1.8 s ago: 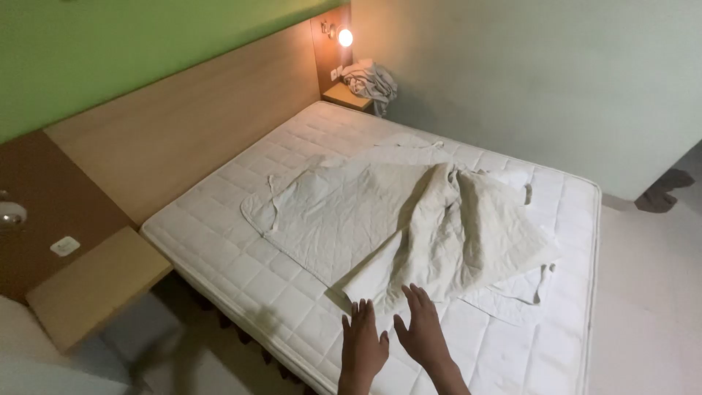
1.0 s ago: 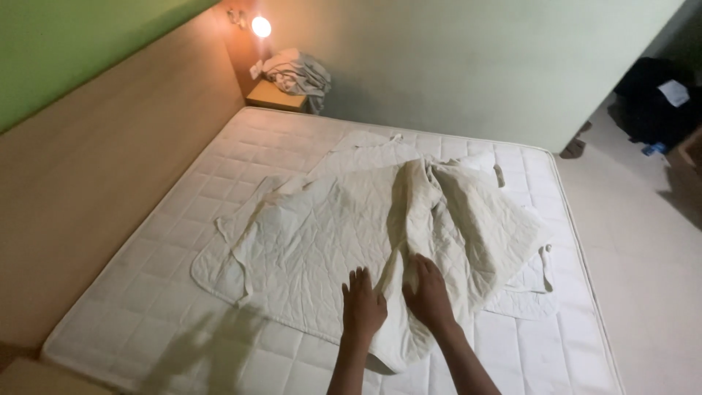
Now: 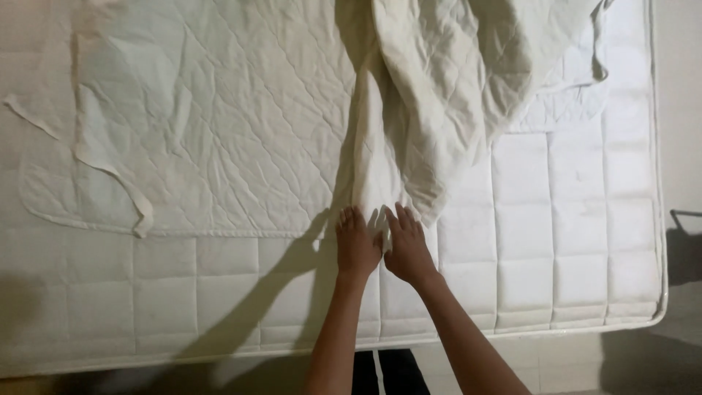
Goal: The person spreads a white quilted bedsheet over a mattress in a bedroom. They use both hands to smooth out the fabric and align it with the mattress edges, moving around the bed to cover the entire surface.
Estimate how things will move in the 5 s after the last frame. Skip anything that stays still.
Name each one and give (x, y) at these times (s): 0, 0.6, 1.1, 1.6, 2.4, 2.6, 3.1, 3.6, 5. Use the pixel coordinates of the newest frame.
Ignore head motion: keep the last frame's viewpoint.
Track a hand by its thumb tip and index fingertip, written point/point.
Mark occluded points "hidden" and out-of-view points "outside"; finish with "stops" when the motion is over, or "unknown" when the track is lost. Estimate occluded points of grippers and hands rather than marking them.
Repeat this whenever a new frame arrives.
white quilted bedsheet: (324, 104) (316, 128) (324, 123) (298, 153) (305, 172) (309, 170) (316, 166) (305, 188) (274, 211)
left hand: (380, 233)/(353, 207) (365, 270)/(349, 246) (351, 287)/(345, 271) (277, 337)/(273, 315) (294, 304)/(291, 285) (315, 323)/(315, 303) (345, 354)/(332, 324) (205, 297)/(183, 275) (112, 284)/(80, 265)
right hand: (387, 244)/(389, 209) (381, 281)/(367, 255) (374, 301)/(360, 276) (296, 348)/(289, 318) (291, 285)/(305, 263) (307, 306)/(325, 281) (357, 325)/(359, 296) (221, 302)/(224, 273) (137, 278)/(142, 250)

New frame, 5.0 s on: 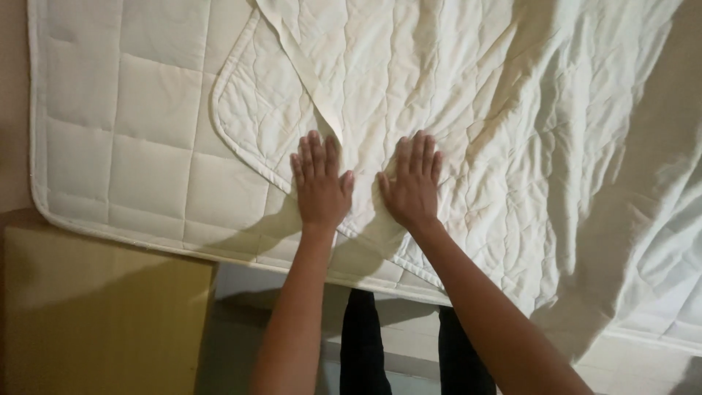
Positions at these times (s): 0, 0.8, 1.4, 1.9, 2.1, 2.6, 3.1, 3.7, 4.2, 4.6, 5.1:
white quilted bedsheet: (494, 148) (477, 161) (436, 136) (445, 128) (455, 119) (422, 106) (399, 131) (536, 149) (578, 176) (564, 193) (573, 192)
left hand: (351, 172)/(327, 136) (333, 212)/(306, 180) (287, 158)/(257, 125) (286, 178)/(255, 145) (287, 168)/(255, 135) (302, 135)/(277, 93) (289, 146)/(260, 108) (300, 161)/(267, 134) (306, 203)/(280, 178) (308, 211)/(280, 186) (403, 226)/(387, 195)
right hand: (380, 173)/(407, 138) (361, 211)/(386, 175) (338, 155)/(359, 114) (330, 170)/(350, 127) (345, 162)/(361, 115) (341, 118)/(360, 75) (324, 132)/(343, 92) (376, 172)/(380, 168) (379, 227)/(392, 194) (396, 224)/(406, 195) (438, 218)/(460, 191)

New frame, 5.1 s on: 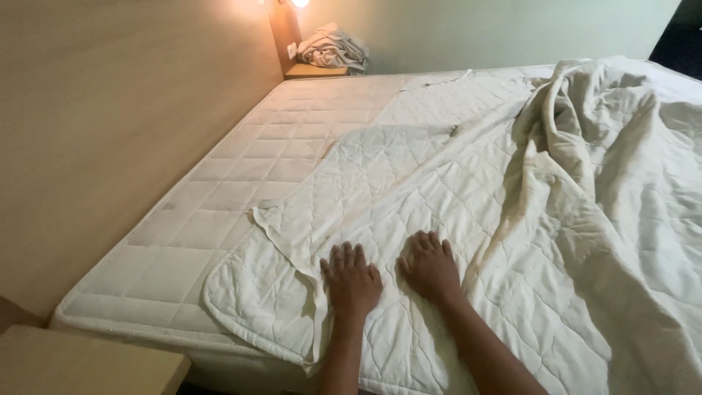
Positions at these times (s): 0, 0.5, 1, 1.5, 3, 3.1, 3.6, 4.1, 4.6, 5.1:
white quilted bedsheet: (488, 208) (490, 210) (490, 212) (481, 210) (462, 201) (466, 207) (461, 209) (464, 205) (469, 213) (470, 211)
left hand: (372, 268)/(356, 246) (373, 276)/(359, 253) (386, 278)/(372, 254) (378, 281)/(365, 256) (312, 272)/(297, 253) (339, 280)/(318, 260) (352, 284)/(333, 260) (347, 278)/(330, 256) (394, 293)/(380, 266) (361, 287)/(356, 262)
right hand: (402, 261)/(415, 240) (403, 272)/(416, 247) (415, 277)/(424, 250) (406, 278)/(419, 249) (337, 283)/(340, 262) (363, 282)/(366, 260) (368, 282)/(369, 257) (370, 277)/(375, 255) (408, 293)/(424, 262) (369, 288)/(392, 255)

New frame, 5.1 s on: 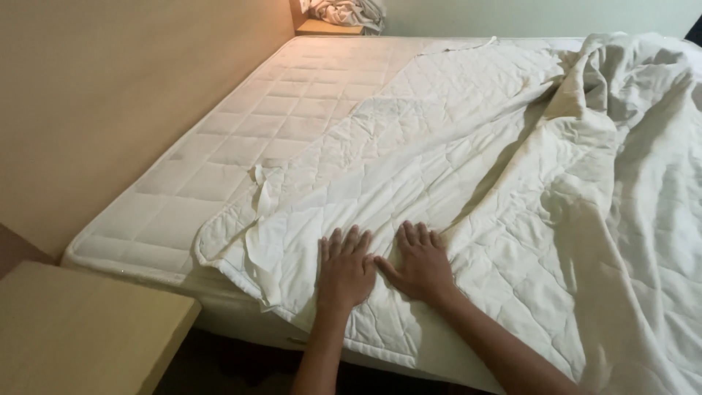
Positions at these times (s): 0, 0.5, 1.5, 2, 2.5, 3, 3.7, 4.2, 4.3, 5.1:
white quilted bedsheet: (494, 187) (506, 191) (506, 191) (470, 181) (443, 174) (409, 159) (376, 153) (352, 153) (349, 156) (349, 166)
left hand: (370, 256)/(366, 231) (455, 273)/(440, 241) (407, 259)/(400, 235) (336, 265)/(323, 238) (313, 259)/(302, 234) (282, 207)/(281, 190) (251, 212)/(236, 192) (232, 195)/(218, 182) (228, 195)/(215, 181) (226, 217)/(194, 202)
right hand: (379, 259)/(404, 226) (486, 257)/(512, 237) (425, 261)/(422, 234) (368, 259)/(379, 230) (336, 254)/(336, 228) (312, 195)/(317, 169) (263, 203)/(280, 172) (243, 189)/(257, 160) (240, 188)/(254, 160) (228, 214)/(231, 188)

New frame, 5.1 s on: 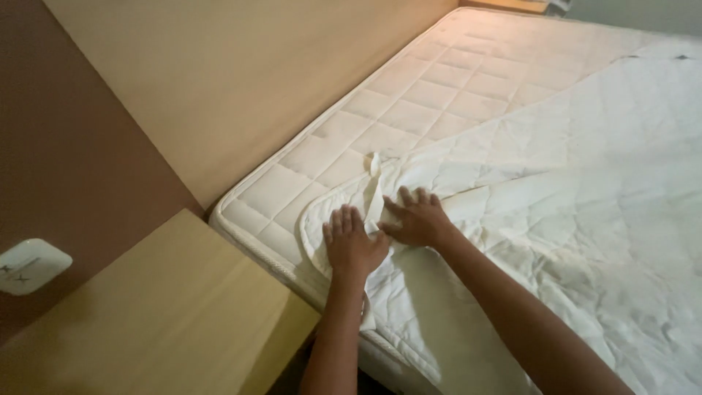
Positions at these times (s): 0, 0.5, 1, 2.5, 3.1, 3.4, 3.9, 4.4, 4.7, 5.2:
white quilted bedsheet: (548, 214) (499, 204) (517, 214) (642, 255) outside outside outside outside outside outside
left hand: (381, 232)/(350, 206) (362, 212)/(331, 187) (357, 222)/(330, 197) (472, 293)/(456, 258) (576, 337)/(549, 294) (617, 375)/(596, 326) (627, 388)/(602, 338) outside/(653, 362) outside/(650, 360) outside/(641, 349)
right hand: (382, 228)/(386, 197) (357, 206)/(360, 178) (361, 222)/(366, 186) (487, 279)/(507, 247) (633, 320)/(649, 286) (643, 344)/(673, 317) outside outside outside outside

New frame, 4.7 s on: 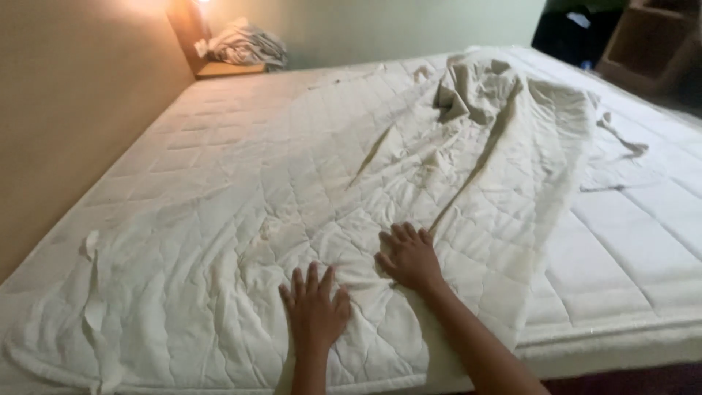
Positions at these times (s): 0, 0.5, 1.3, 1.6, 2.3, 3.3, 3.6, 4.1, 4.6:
white quilted bedsheet: (367, 203) (356, 214) (369, 199) (366, 198) (389, 203) (421, 209) (422, 204) (419, 199) (408, 196)
left hand: (343, 290)/(329, 266) (339, 285)/(325, 262) (369, 270)/(353, 245) (368, 270)/(349, 245) (382, 281)/(362, 258) (499, 305)/(477, 271) (550, 310)/(521, 273) (550, 310)/(532, 277) (511, 274)/(502, 249)
right hand: (379, 257)/(384, 235) (377, 270)/(386, 244) (378, 266)/(384, 243) (379, 265)/(384, 243) (432, 267)/(429, 251) (495, 272)/(513, 247) (533, 247)/(531, 231) (556, 258)/(542, 234) (536, 234)/(523, 217)

